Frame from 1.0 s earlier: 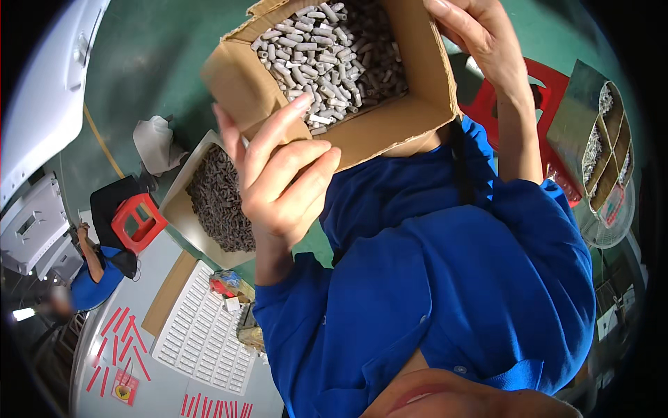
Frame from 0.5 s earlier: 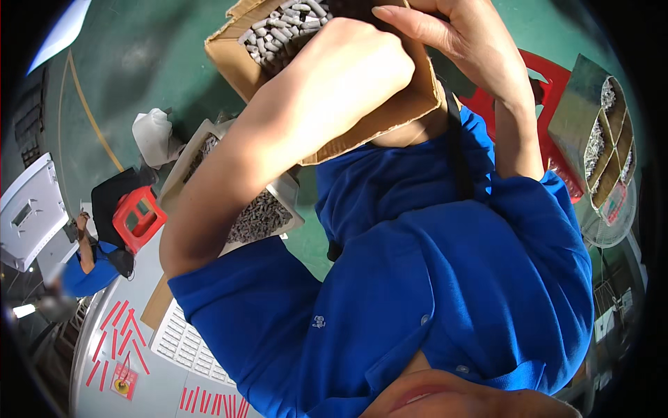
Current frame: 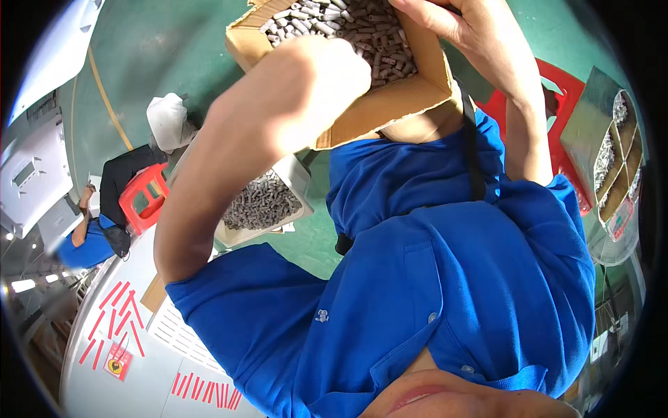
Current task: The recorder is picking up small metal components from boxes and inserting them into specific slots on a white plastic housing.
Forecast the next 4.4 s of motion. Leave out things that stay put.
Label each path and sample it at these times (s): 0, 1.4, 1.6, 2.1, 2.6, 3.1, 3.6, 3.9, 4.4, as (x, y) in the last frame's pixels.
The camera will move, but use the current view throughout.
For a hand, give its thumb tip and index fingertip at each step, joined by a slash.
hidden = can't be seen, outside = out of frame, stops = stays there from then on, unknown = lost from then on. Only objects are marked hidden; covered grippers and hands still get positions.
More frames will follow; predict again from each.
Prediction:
small open cardboard box of grey parts: (342, 54) (340, 52) (343, 53) (349, 59) (361, 48) (192, 221) (190, 210) (191, 202) (191, 202)
left hand: (344, 93)/(348, 89) (364, 61)/(371, 50) (359, 77)/(360, 61) (349, 112)/(338, 109) (174, 164)/(188, 171) (152, 336)/(168, 329) (180, 279)/(178, 281) (184, 228)/(179, 220) (181, 194)/(175, 183)
right hand: (393, 8)/(435, 25) (396, 10)/(433, 20) (396, 5)/(431, 14) (404, 4)/(450, 23) (412, 31)/(461, 77) (165, 245)/(184, 243) (164, 237)/(183, 229) (147, 269)/(170, 263) (181, 245)/(185, 223)

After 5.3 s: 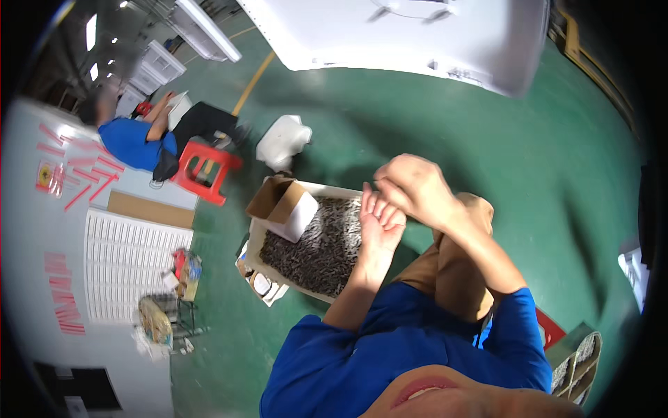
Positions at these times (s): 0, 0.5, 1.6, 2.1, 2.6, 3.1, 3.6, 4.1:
left hand: (361, 185)/(368, 209) (339, 194)/(351, 220) (420, 195)/(422, 188) (342, 270)/(432, 319) (361, 218)/(359, 212) (318, 244)/(319, 239) (350, 209)/(349, 201) (341, 204)/(344, 199)
right hand: (382, 186)/(386, 179) (387, 179)/(383, 171) (425, 186)/(414, 188) (406, 174)/(414, 196) (421, 181)/(428, 201) (414, 187)/(423, 205) (408, 186)/(418, 204) unknown

